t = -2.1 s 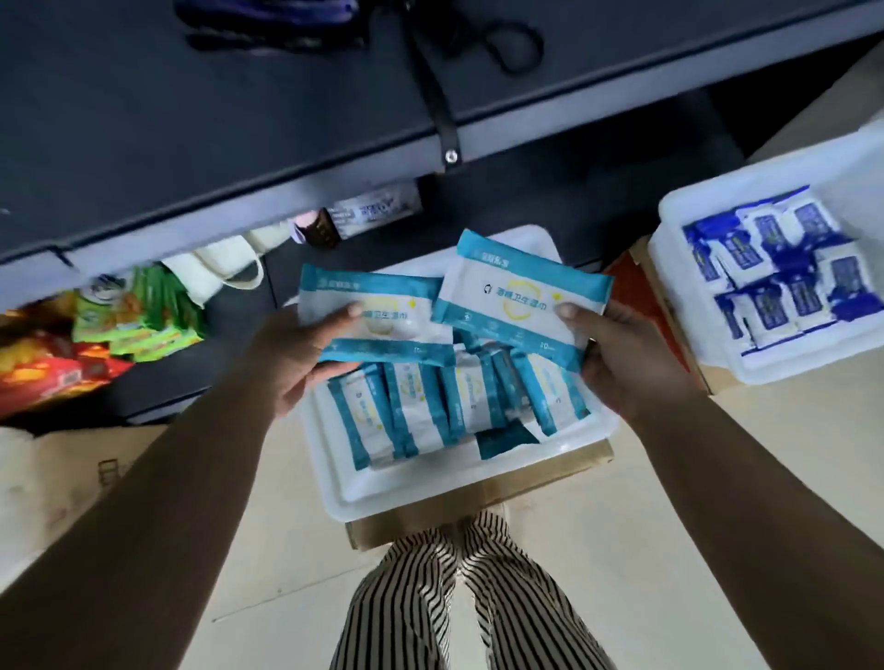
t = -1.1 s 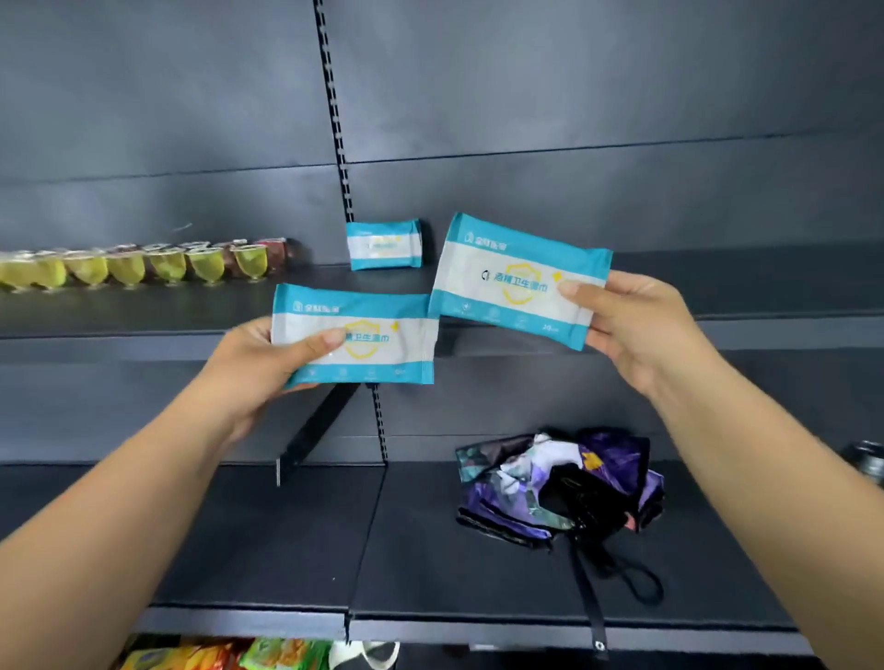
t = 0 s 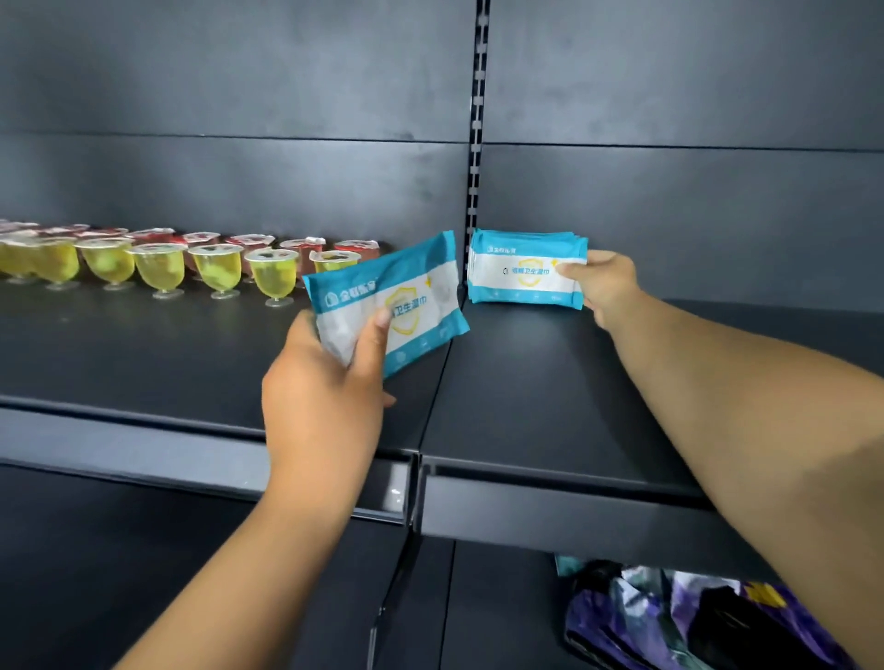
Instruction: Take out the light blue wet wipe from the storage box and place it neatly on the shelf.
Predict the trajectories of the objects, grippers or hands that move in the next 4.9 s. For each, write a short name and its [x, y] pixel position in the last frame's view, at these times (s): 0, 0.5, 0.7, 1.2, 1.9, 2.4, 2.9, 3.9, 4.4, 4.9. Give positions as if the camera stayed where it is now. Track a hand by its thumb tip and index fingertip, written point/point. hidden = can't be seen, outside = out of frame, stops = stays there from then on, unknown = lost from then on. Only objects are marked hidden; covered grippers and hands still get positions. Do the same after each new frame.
light blue wet wipe pack: [526, 271] [529, 272] [587, 245] [587, 245] hidden hidden hidden hidden hidden hidden
light blue wet wipe pack: [389, 305] [401, 302] [419, 304] [572, 264] [530, 274] [530, 274] [659, 330] stops
left hand: [378, 299]/[366, 324] [388, 296]/[366, 320] [396, 298]/[375, 304] [551, 348]/[519, 340] [538, 353]/[514, 372] [536, 351]/[503, 383] [755, 575]/[671, 520] outside outside outside
right hand: [553, 271]/[563, 259] [538, 212]/[549, 223] [444, 240]/[435, 256] [585, 259]/[597, 248] [544, 264]/[558, 256] [560, 286]/[597, 271] outside/[856, 557] outside outside outside

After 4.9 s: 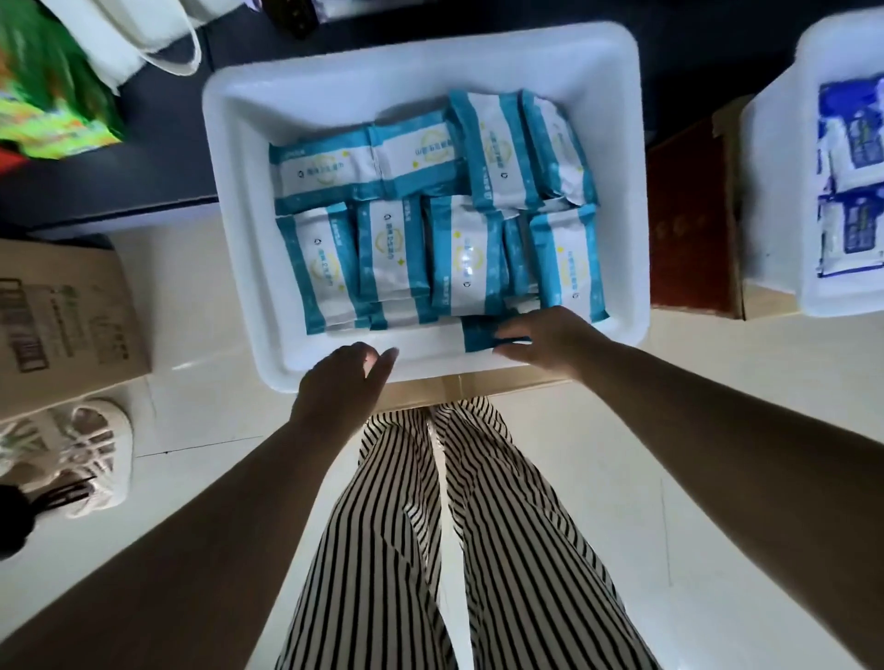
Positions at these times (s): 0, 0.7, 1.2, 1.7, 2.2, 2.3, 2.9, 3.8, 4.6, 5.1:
light blue wet wipe pack: [492, 333] [514, 265] [589, 290] [604, 291] [580, 285] [574, 283] [558, 101] hidden hidden hidden
light blue wet wipe pack: [467, 257] [467, 257] [467, 257] [467, 257] [462, 247] [447, 241] [188, 93] hidden hidden hidden
left hand: [391, 342]/[376, 351] [484, 275]/[477, 283] [475, 249]/[456, 239] [465, 242]/[408, 192] [456, 279]/[439, 302] [440, 276]/[436, 289] [173, 119]/[190, 105] unknown
right hand: [492, 339]/[489, 323] [577, 226]/[552, 230] [601, 298]/[599, 278] [614, 299]/[619, 280] [591, 293]/[594, 276] [585, 294]/[588, 275] [601, 103]/[596, 64] unknown

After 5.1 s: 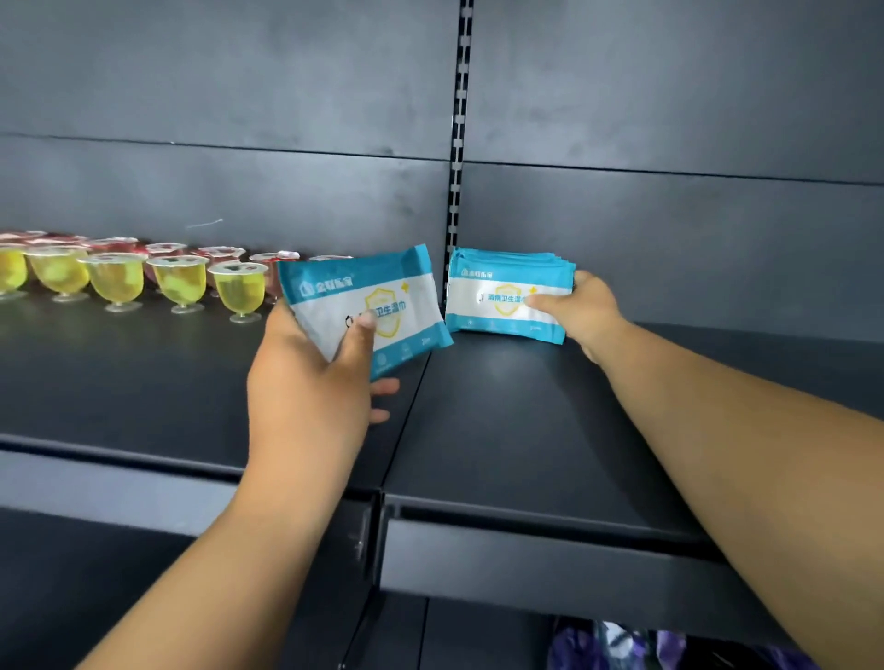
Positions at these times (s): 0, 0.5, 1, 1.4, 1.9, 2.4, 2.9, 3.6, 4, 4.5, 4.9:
light blue wet wipe pack: [366, 312] [385, 312] [496, 298] [512, 303] [508, 302] [503, 293] stops
left hand: [358, 303]/[343, 287] [373, 305]/[353, 293] [431, 291]/[418, 274] [553, 370]/[489, 442] [560, 413]/[511, 440] [822, 626]/[681, 557] outside outside outside outside outside
right hand: [519, 298]/[534, 284] [537, 292]/[566, 291] [531, 300]/[521, 269] [531, 303]/[539, 290] [546, 303]/[582, 293] outside/[855, 552] outside outside outside outside outside

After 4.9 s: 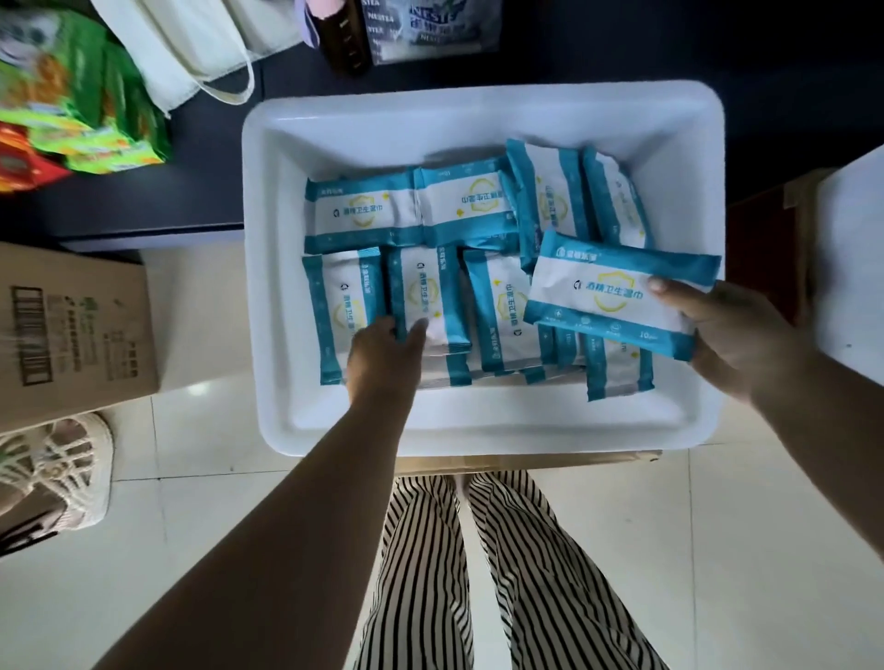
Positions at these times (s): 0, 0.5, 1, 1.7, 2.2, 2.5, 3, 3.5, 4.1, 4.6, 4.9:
light blue wet wipe pack: [620, 294] [633, 311] [674, 307] hidden hidden hidden hidden hidden hidden hidden hidden
light blue wet wipe pack: [430, 298] [461, 298] [462, 307] hidden hidden hidden hidden hidden hidden hidden hidden
left hand: [416, 310]/[407, 335] [454, 276]/[415, 250] [456, 295]/[454, 289] unknown
right hand: [643, 281]/[626, 268] [648, 300]/[647, 292] [708, 314]/[678, 278] unknown

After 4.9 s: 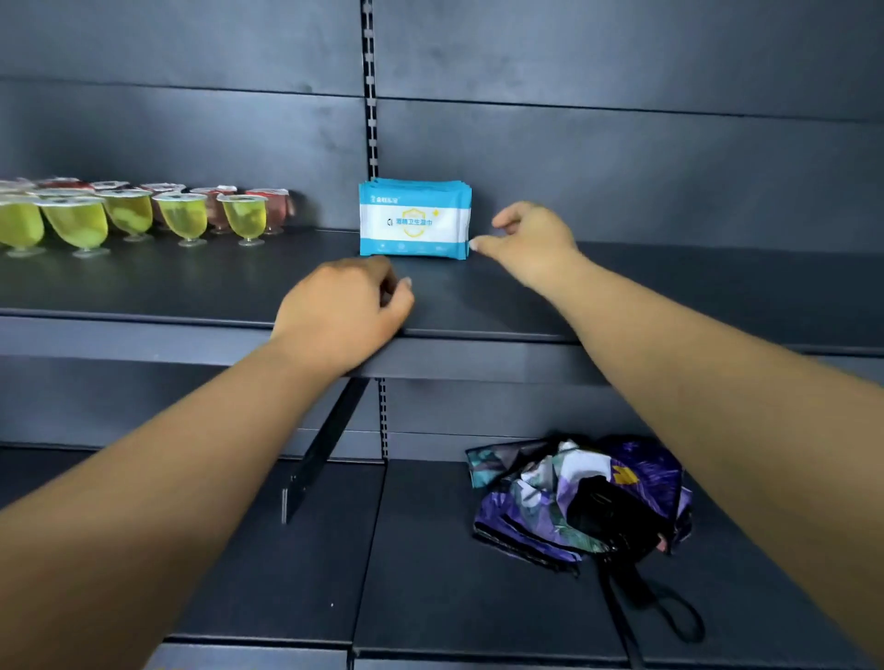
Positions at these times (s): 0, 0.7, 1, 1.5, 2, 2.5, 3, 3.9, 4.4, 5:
light blue wet wipe pack: hidden outside outside outside outside outside outside outside [746, 314] [438, 230]
light blue wet wipe pack: outside outside outside outside outside outside outside outside [533, 291] [292, 212]
left hand: [408, 268]/[393, 275] outside outside outside outside outside outside outside/[780, 630] [511, 296]/[504, 271] [291, 240]/[273, 236]
right hand: [471, 231]/[494, 214] outside outside outside outside outside outside outside [777, 336]/[789, 306] [460, 240]/[468, 221]

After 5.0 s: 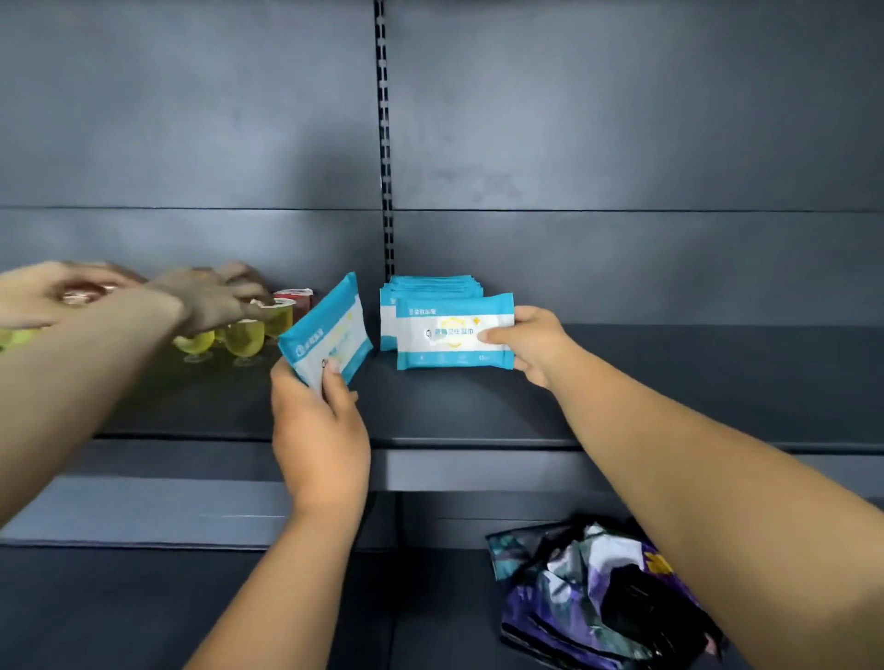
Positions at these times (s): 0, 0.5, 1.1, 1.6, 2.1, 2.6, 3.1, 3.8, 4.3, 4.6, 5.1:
light blue wet wipe pack: [454, 332] [432, 321] [443, 297] hidden hidden hidden hidden hidden hidden hidden hidden
light blue wet wipe pack: [327, 336] [332, 341] [359, 349] [438, 320] [431, 325] [447, 338] hidden hidden hidden hidden hidden
left hand: [325, 359]/[308, 353] [333, 360]/[303, 349] [353, 349]/[320, 337] [426, 391]/[411, 401] [422, 396]/[409, 436] [432, 398]/[409, 393] outside outside outside outside outside
right hand: [475, 341]/[481, 321] [450, 325]/[466, 310] [398, 341]/[391, 324] [454, 329]/[467, 317] [447, 330]/[469, 314] [509, 361]/[518, 342] outside outside outside outside outside

